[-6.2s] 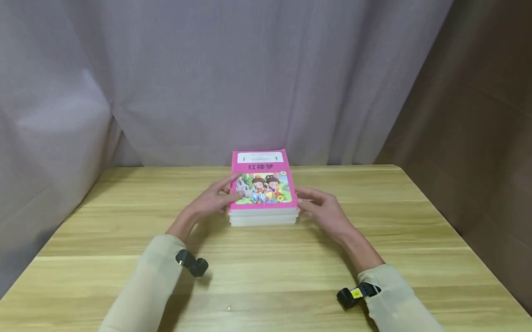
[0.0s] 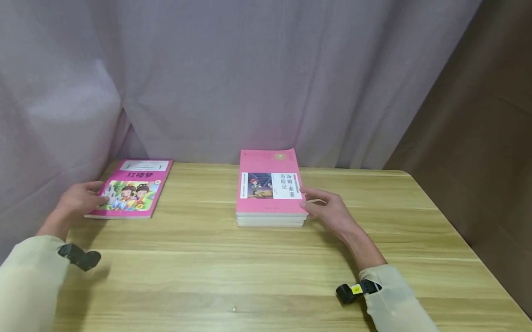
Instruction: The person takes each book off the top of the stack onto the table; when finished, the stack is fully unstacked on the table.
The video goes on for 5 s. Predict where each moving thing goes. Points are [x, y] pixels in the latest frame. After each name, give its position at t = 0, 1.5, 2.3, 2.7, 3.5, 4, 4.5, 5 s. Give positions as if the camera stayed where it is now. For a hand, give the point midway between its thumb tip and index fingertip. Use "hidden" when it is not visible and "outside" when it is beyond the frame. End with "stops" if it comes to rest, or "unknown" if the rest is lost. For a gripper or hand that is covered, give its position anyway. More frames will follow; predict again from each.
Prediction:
pink Tom Sawyer book: [269, 182] [269, 182] [270, 182] [263, 185] [256, 188] [251, 192] [243, 188] [211, 175]

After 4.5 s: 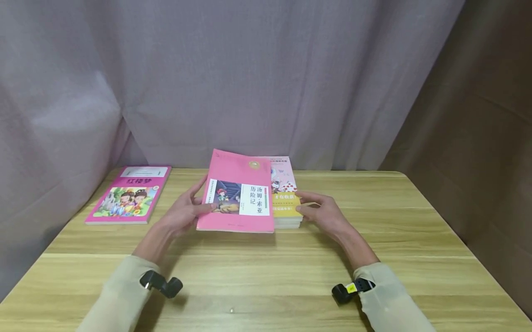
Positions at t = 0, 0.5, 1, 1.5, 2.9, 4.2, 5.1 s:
pink Tom Sawyer book: [239, 192] [207, 180] [190, 184] [198, 194] [200, 195] [196, 190] [196, 190]
pink and yellow Alice book: [281, 187] [281, 187] [281, 187] [281, 187] [281, 187] [281, 187] [234, 180]
left hand: [220, 189] [190, 176] [174, 178] [185, 188] [187, 190] [200, 187] [243, 192]

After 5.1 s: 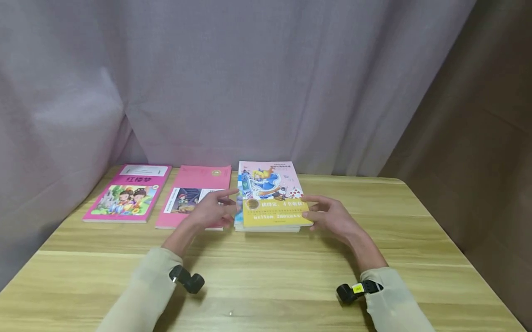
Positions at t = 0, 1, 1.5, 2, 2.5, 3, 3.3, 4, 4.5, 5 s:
pink and yellow Alice book: [273, 194] [276, 198] [285, 196] [293, 191] [327, 182] [339, 191] [332, 197] [328, 200] stops
right hand: [311, 206] [310, 204] [317, 200] [329, 192] [361, 185] [371, 191] [364, 198] [362, 205] stops

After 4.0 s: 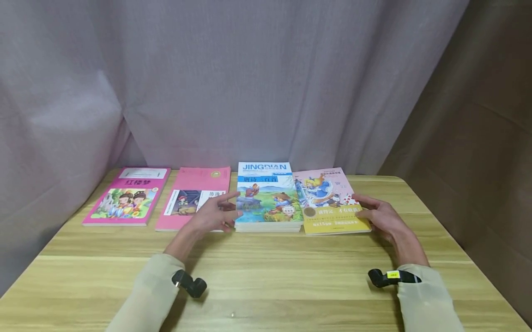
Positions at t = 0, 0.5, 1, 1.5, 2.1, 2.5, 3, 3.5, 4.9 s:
blue and white JINGDIAN book: [268, 192] [268, 192] [268, 192] [268, 192] [268, 192] [268, 192] [268, 192] [277, 198] [319, 192]
right hand: [362, 203] [362, 204] [362, 206] [364, 193] [317, 197] [302, 199] [297, 198] [306, 203] [348, 188]

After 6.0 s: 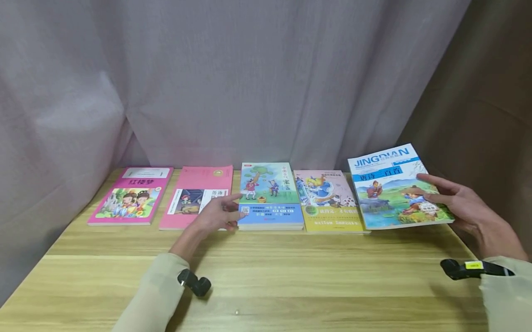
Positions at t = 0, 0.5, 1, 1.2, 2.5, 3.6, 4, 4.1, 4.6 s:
blue and white JINGDIAN book: [396, 187] [401, 200] [393, 202] [391, 201] stops
green and blue fables book: [269, 194] [269, 194] [269, 194] [269, 194] [269, 194] [266, 195] [261, 200] stops
right hand: [425, 182] [428, 193] [420, 198] [420, 198] [405, 179] [314, 193] [304, 204] stops

